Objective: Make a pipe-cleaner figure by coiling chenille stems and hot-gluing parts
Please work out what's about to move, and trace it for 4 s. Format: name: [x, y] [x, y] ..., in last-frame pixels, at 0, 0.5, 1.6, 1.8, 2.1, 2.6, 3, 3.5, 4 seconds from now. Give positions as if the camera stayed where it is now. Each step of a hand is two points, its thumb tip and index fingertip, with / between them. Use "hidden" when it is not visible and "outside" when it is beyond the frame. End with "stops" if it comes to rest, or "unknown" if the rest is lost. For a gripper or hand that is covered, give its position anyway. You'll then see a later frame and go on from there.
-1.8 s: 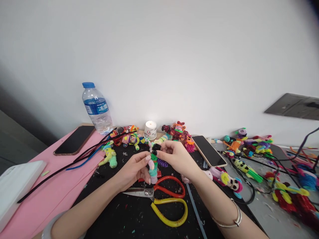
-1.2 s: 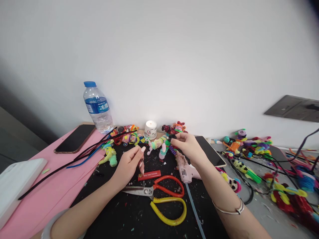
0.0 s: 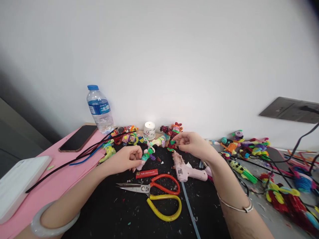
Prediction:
green and pink pipe-cleaner figure: [145, 158] [139, 164] [143, 163] stops
dark red pipe cleaner: [93, 149] [93, 149] [110, 119] [98, 128] [104, 127] [190, 169] [199, 151] [195, 139] [194, 167]
left hand: [145, 163]/[140, 161] [137, 166]/[132, 170] [113, 129]/[114, 128] [111, 131]/[114, 134] [86, 116]/[92, 119] [145, 150]/[146, 149] [151, 155]/[151, 159] [155, 162]/[153, 172] [148, 154]/[149, 158]
right hand: [181, 148]/[173, 143] [187, 145]/[181, 141] [198, 142]/[190, 140] [196, 141]/[188, 141] [187, 145]/[178, 144] [156, 159]/[150, 149] [163, 159]/[164, 163] [167, 158]/[170, 158] [166, 166]/[165, 162]

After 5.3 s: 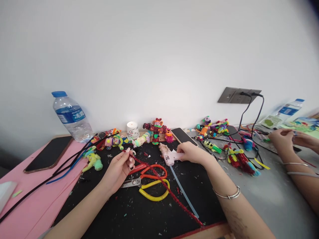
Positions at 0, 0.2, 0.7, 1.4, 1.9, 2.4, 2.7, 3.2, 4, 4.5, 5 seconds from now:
dark red pipe cleaner: [165, 186] [162, 192] [166, 190] [164, 192] [162, 187] [161, 186] [180, 168] [189, 177] [191, 166] [190, 161] [183, 148]
left hand: [133, 150]/[133, 155] [133, 150]/[133, 154] [133, 150]/[133, 155] [133, 150]/[133, 155] [132, 150]/[133, 154] [131, 149]/[132, 154] [135, 151]/[137, 156] [142, 158]/[145, 163] [151, 174]/[143, 183] [150, 191]/[142, 198] [152, 177]/[147, 182]
right hand: [182, 159]/[179, 156] [180, 156]/[179, 154] [179, 153]/[178, 152] [185, 137]/[186, 133] [179, 141]/[185, 133] [181, 134]/[182, 131] [152, 163]/[155, 161] [153, 168]/[155, 177] [154, 165]/[153, 176] [150, 171]/[153, 181] [153, 167]/[158, 176]

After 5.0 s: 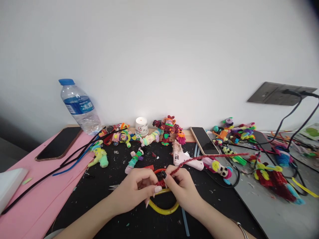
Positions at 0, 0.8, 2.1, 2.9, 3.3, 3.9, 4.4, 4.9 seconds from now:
dark red pipe cleaner: [202, 157] [213, 163] [199, 180] [193, 175] [189, 197] [175, 197] [158, 196] [152, 192]
left hand: [161, 189]/[155, 193] [154, 183]/[158, 185] [156, 181]/[155, 190] [146, 161]/[150, 167] [151, 164]/[151, 166] [148, 160]/[149, 165] [145, 156]/[146, 153] [148, 158]/[145, 161]
right hand: [163, 176]/[168, 188] [164, 172]/[164, 184] [161, 182]/[168, 193] [167, 174]/[171, 187] [168, 179]/[170, 191] [163, 185]/[164, 195] [166, 179]/[158, 177] [190, 166]/[184, 153]

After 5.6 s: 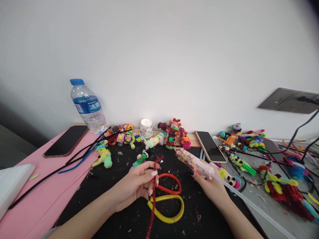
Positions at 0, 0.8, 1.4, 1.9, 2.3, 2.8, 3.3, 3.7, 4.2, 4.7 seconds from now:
pink hot glue gun: [196, 163] [185, 176] [185, 176] [185, 175] [186, 175] [186, 174] stops
left hand: [159, 171]/[159, 170] [161, 177]/[161, 183] [161, 177]/[161, 183] [161, 176]/[162, 182] [161, 177]/[162, 183] [161, 177]/[162, 182] [161, 177]/[162, 182] [161, 177]/[162, 182] [161, 177]/[162, 183] [161, 178]/[161, 185]
right hand: [191, 170]/[187, 165] [183, 184]/[181, 182] [182, 183]/[184, 186] [183, 183]/[182, 182] [183, 183]/[183, 182] [184, 182]/[181, 179] stops

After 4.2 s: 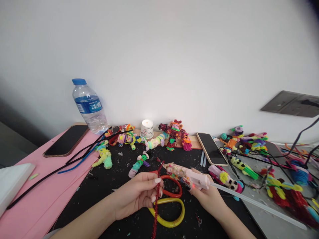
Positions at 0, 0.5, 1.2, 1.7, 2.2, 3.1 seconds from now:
dark red pipe cleaner: [157, 199] [157, 199] [157, 199] [156, 200] [144, 203] [190, 200]
pink hot glue gun: [188, 175] [188, 175] [191, 174] [198, 166] [189, 169] [192, 170]
left hand: [162, 179]/[162, 186] [162, 180]/[161, 187] [163, 180]/[163, 188] [162, 182]/[162, 190] [156, 175]/[155, 182] [169, 183]/[170, 184]
right hand: [184, 183]/[180, 180] [185, 183]/[182, 182] [187, 182]/[184, 180] [193, 173]/[188, 167] [200, 177]/[190, 164] [182, 191]/[182, 202]

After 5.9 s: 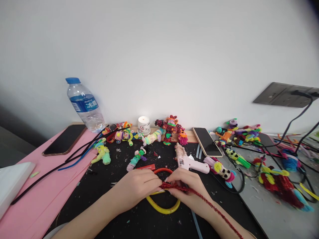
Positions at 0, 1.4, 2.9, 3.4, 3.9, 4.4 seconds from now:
dark red pipe cleaner: [202, 198] [206, 179] [218, 191] [218, 193] [212, 195] [208, 197]
left hand: [161, 190]/[161, 190] [163, 185]/[167, 180] [161, 186]/[165, 183] [160, 183]/[165, 182] stops
right hand: [168, 188]/[166, 184] [171, 178]/[171, 178] [172, 182]/[171, 184] [173, 182]/[170, 183] [172, 181]/[170, 182] [173, 181]/[172, 184]

